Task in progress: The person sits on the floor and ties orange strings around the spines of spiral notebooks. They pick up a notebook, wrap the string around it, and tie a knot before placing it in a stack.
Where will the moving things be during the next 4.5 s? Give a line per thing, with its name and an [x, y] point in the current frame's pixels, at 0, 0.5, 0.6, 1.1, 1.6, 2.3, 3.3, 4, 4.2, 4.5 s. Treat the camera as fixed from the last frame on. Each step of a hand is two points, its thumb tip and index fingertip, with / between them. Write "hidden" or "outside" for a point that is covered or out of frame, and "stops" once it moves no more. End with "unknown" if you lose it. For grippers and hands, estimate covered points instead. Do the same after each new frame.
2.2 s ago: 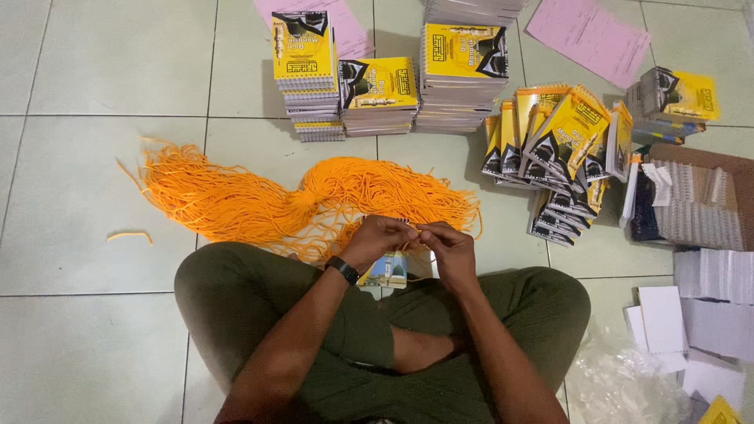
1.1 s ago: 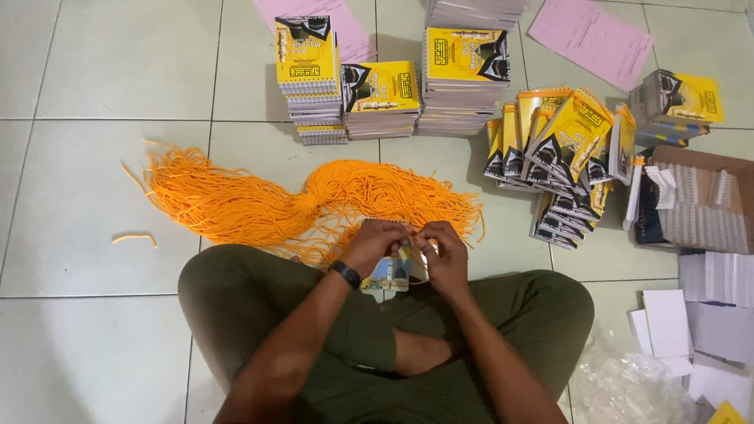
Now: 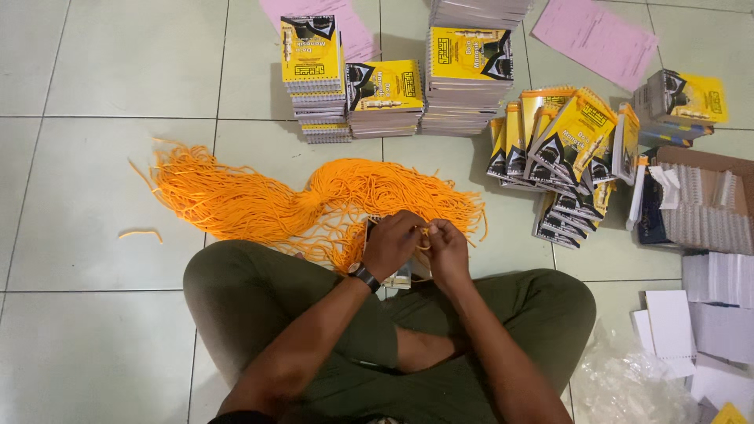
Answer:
spiral notebook with yellow, black and blue cover: [397, 271] [397, 271] [397, 271] [397, 271] [397, 271] [397, 271] [397, 271] [389, 261] [397, 260] [412, 254]
orange string: [424, 236] [422, 233] [422, 232] [424, 229] [422, 232] [418, 233] [421, 237] [475, 192] [470, 203] [483, 199]
left hand: [415, 226]/[425, 222] [416, 226]/[424, 221] [419, 227]/[423, 223] [416, 232]/[422, 226] [422, 233]/[414, 227] [417, 231]/[412, 222] [421, 237]/[413, 233] [382, 240]/[375, 215] [388, 236]/[378, 216] [412, 248]/[408, 224]
right hand: [430, 226]/[426, 226] [426, 229]/[425, 227] [427, 228]/[424, 225] [426, 230]/[419, 230] [422, 234]/[423, 233] [420, 239]/[418, 234] [418, 236]/[420, 233] [483, 190]/[479, 190] [479, 201]/[475, 201] [488, 200]/[484, 201]

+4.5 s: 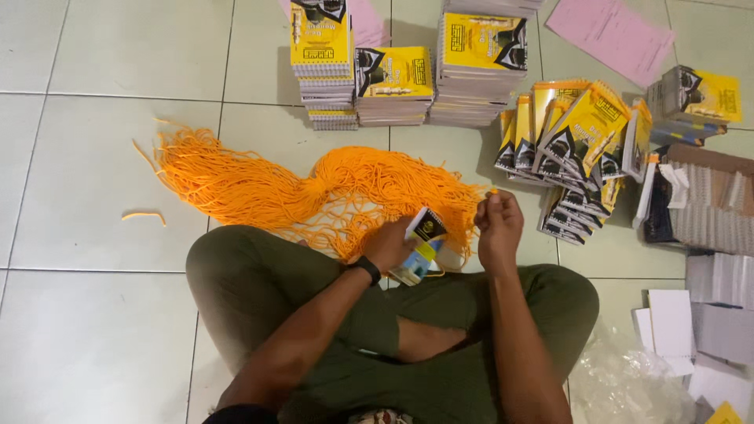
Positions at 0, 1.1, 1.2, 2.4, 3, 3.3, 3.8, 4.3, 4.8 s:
spiral notebook with yellow, black and blue cover: [418, 246] [355, 236] [388, 289] [401, 287] [398, 294] [397, 280] [390, 247] [391, 248] [384, 252]
orange string: [490, 194] [436, 229] [439, 243] [428, 249] [403, 238] [405, 224] [392, 216] [385, 216] [378, 217]
left hand: [415, 241]/[412, 217] [352, 222]/[355, 185] [383, 266]/[398, 237] [408, 261]/[419, 254] [410, 267]/[412, 255] [397, 245]/[402, 213] [384, 234]/[386, 201] [380, 222]/[383, 212] [381, 218]/[381, 212]
right hand: [495, 196]/[491, 196] [455, 203]/[452, 211] [436, 206]/[435, 208] [415, 219]/[410, 223] [398, 234]/[398, 235] [408, 225]/[408, 222] [402, 215]/[402, 209] [396, 221]/[399, 217] [400, 224]/[391, 221]

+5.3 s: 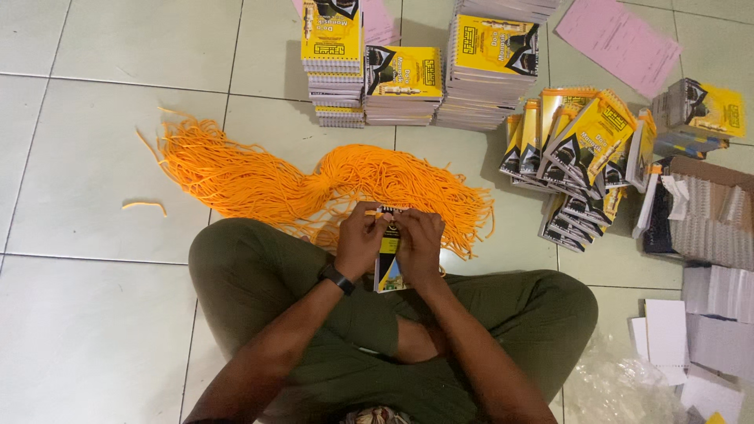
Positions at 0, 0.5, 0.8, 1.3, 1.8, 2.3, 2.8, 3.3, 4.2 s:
spiral notebook with yellow, black and blue cover: [391, 251] [391, 252] [388, 253] [388, 213] [631, 121] [620, 135] stops
orange string: [382, 214] [387, 218] [387, 218] [369, 176] [639, 81] [639, 99] stops
orange string: hidden hidden hidden hidden hidden [406, 249] [419, 226] [447, 211] [456, 205]
left hand: [380, 215]/[381, 211] [386, 215]/[386, 213] [389, 215]/[386, 212] [355, 183]/[357, 172] [383, 208]/[385, 198] [361, 201]/[362, 189] [393, 231]/[398, 224] [365, 190]/[367, 202] [407, 96]/[417, 71]
right hand: [404, 221]/[394, 217] [411, 233]/[398, 223] [409, 230]/[401, 231] [406, 230]/[407, 217] [611, 151]/[634, 126] [406, 262]/[413, 247] [445, 222]/[447, 225] [528, 211]/[526, 212] [458, 207]/[454, 206]

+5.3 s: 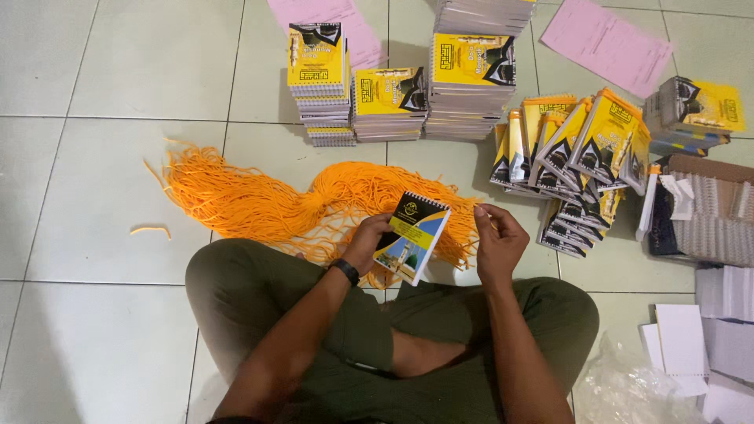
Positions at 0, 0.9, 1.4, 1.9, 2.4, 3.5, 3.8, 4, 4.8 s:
orange string: [477, 208] [461, 217] [461, 227] [461, 225] [455, 219] [461, 224] [465, 222] [464, 220] [459, 221]
right hand: [478, 205]/[479, 202] [461, 218]/[461, 216] [466, 227]/[465, 227] [463, 224]/[458, 222] [453, 220]/[458, 206] [482, 219]/[467, 204] [474, 221]/[472, 205] [469, 223]/[470, 207] [441, 227]/[473, 196]

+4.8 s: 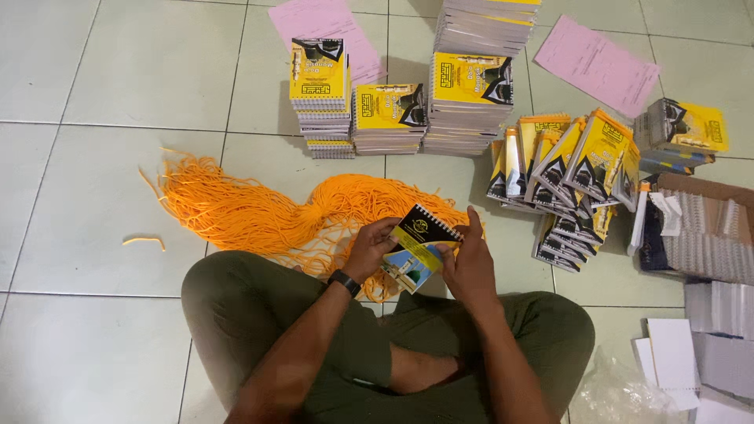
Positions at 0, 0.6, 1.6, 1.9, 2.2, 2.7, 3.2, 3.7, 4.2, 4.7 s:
spiral notebook with yellow, black and blue cover: [419, 247] [422, 250] [408, 269] [399, 277] [387, 264] [385, 244] stops
orange string: [459, 234] [462, 240] [442, 241] [421, 234] [374, 213] [317, 173] [434, 253] [428, 247] [411, 246] [399, 245]
left hand: [398, 235]/[404, 217] [399, 235]/[404, 218] [399, 228]/[413, 219] [401, 223]/[414, 225] [340, 176]/[352, 188] [272, 116]/[274, 128] [415, 250]/[422, 220] [394, 234]/[403, 204] [393, 232]/[398, 207] [397, 238]/[406, 218]
right hand: [442, 240]/[474, 210] [441, 246]/[482, 210] [439, 246]/[440, 219] [433, 246]/[432, 223] [419, 237]/[424, 214] [441, 252]/[453, 237] [451, 227]/[458, 209] [453, 236]/[458, 220] [423, 246]/[421, 242] [402, 252]/[400, 247]

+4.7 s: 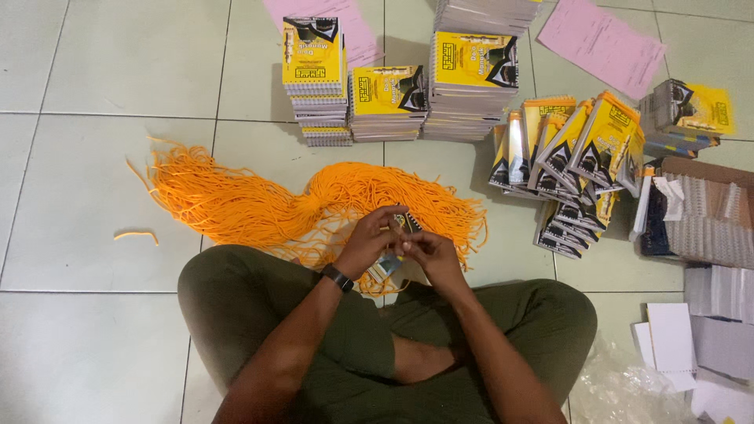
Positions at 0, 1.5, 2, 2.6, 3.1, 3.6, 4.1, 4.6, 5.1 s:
orange string: [399, 237] [415, 234] [412, 235] [407, 240] [408, 238] [416, 238] stops
left hand: [397, 229]/[406, 208] [409, 239]/[408, 209] [409, 239]/[411, 211] [407, 223]/[408, 234] [415, 250]/[412, 251] [411, 237]/[413, 227] [410, 235]/[414, 225] [410, 236]/[413, 234] [417, 240]/[411, 237]
right hand: [403, 244]/[400, 238] [412, 237]/[413, 231] [415, 236]/[414, 233] [408, 244]/[409, 244] [413, 239]/[411, 242] [421, 230]/[418, 233] [420, 232]/[416, 235] [422, 237]/[420, 237] [419, 241]/[418, 240]

